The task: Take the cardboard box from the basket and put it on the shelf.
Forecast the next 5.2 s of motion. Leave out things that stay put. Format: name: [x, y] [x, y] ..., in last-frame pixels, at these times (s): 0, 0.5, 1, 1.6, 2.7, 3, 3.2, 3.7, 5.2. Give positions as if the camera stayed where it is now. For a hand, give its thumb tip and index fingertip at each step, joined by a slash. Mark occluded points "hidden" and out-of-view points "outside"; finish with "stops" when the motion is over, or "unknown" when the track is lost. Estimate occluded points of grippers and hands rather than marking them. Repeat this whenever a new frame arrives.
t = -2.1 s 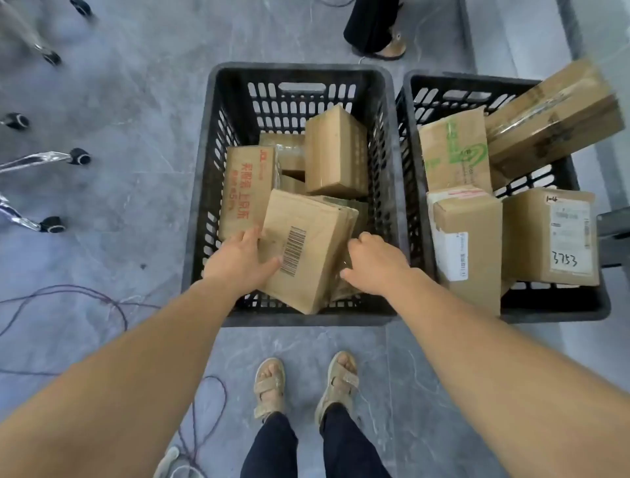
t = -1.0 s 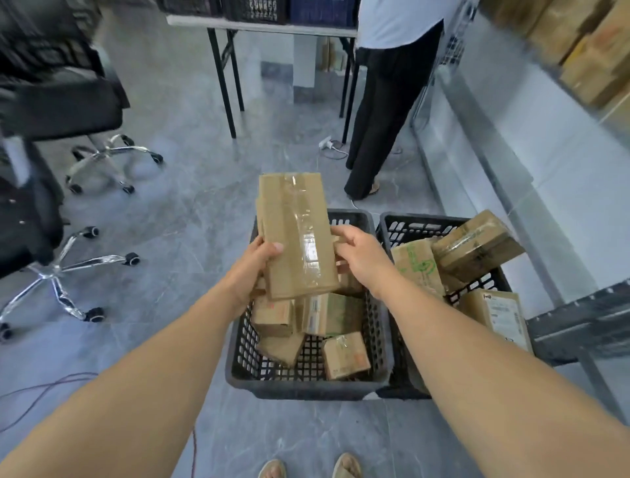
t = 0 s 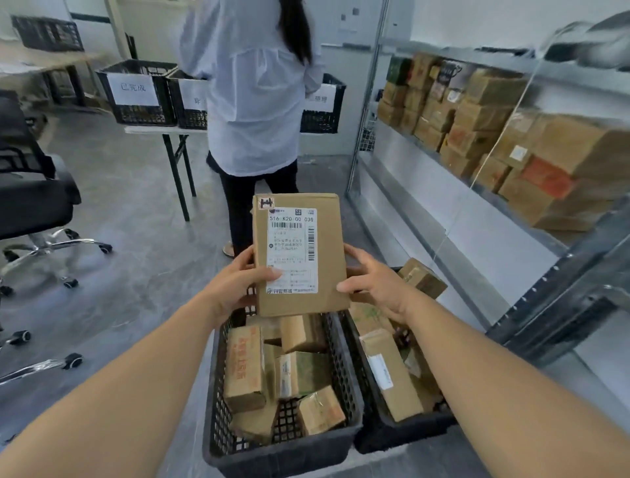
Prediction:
large cardboard box with white label: [299, 253] [440, 256] outside hidden hidden hidden hidden hidden hidden
left hand: [282, 276]/[272, 246] [409, 280]/[412, 242] outside unknown
right hand: [336, 290]/[336, 246] [475, 330]/[497, 261] outside unknown

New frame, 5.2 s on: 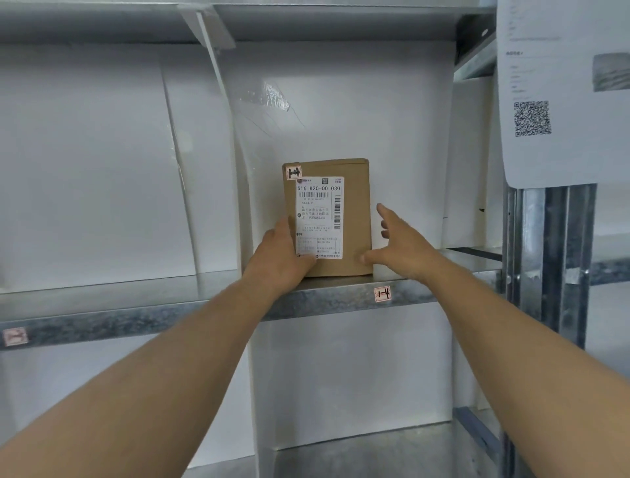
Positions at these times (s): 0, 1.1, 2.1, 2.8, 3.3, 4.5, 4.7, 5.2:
left hand: [313, 253]/[295, 220] outside unknown
right hand: [357, 259]/[378, 205] outside unknown

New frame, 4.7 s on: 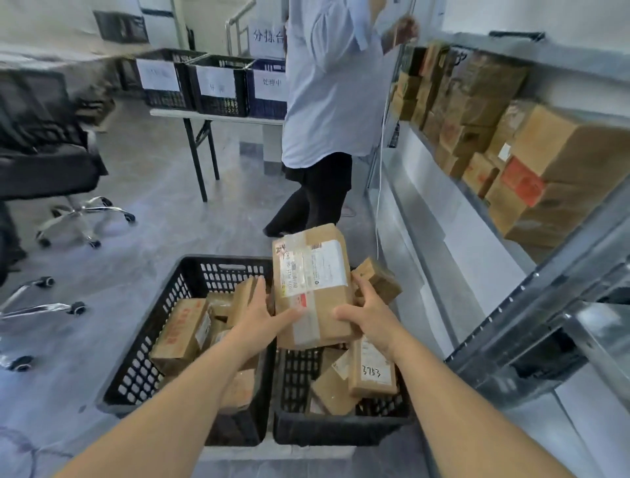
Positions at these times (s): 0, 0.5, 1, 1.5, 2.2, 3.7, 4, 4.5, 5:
taped cardboard box marked 2-4: [313, 287] [330, 239] [438, 272] outside hidden hidden hidden hidden hidden
left hand: [306, 308]/[261, 275] [318, 284]/[306, 243] [410, 322]/[402, 257] outside unknown
right hand: [328, 311]/[342, 271] [357, 290]/[365, 241] [450, 353]/[486, 296] outside unknown

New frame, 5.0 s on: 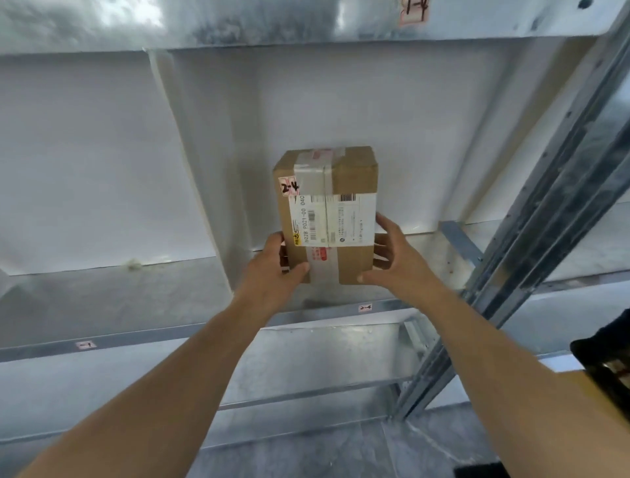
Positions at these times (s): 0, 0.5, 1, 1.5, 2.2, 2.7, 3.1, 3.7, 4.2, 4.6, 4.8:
taped cardboard box marked 2-4: [327, 217] [318, 237] [319, 247] stops
left hand: [309, 263]/[296, 236] [294, 277]/[285, 252] [297, 306]/[279, 269] [162, 394]/[129, 351] outside unknown
right hand: [354, 278]/[371, 215] [337, 287]/[338, 240] [344, 305]/[353, 258] [191, 387]/[185, 345] outside unknown

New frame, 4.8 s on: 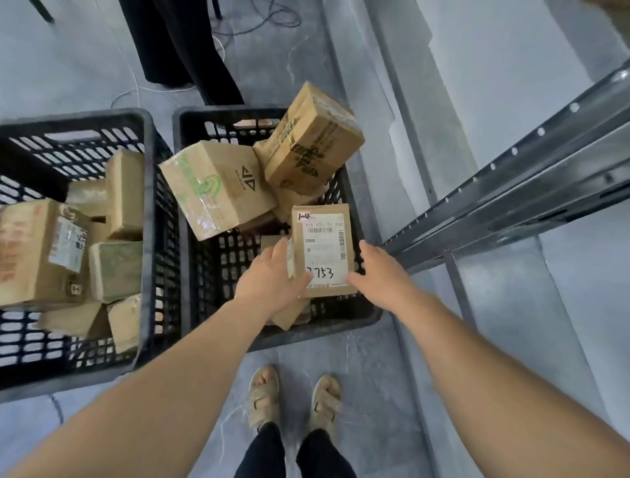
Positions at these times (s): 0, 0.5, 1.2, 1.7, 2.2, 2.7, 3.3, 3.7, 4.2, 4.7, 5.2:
small cardboard box marked 3753: [323, 250] [311, 246] [332, 44] outside hidden hidden hidden hidden hidden hidden hidden
left hand: [310, 271]/[284, 234] [301, 272]/[286, 238] [267, 125]/outside unknown
right hand: [343, 274]/[352, 249] [331, 274]/[337, 237] [380, 188]/[438, 23] unknown

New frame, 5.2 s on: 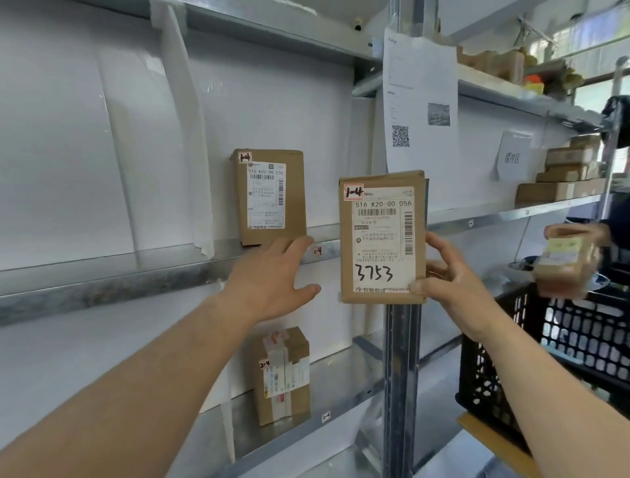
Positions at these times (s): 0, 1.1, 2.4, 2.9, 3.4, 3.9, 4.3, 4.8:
small cardboard box marked 3753: [383, 239] [339, 188] [324, 210] [324, 210] hidden hidden hidden hidden
left hand: [322, 278]/[314, 227] [338, 221]/[328, 203] [324, 250]/[306, 229] outside/[110, 466] unknown
right hand: [413, 290]/[416, 231] [360, 218]/[363, 186] [339, 247]/[334, 234] [212, 428]/[189, 400] outside unknown

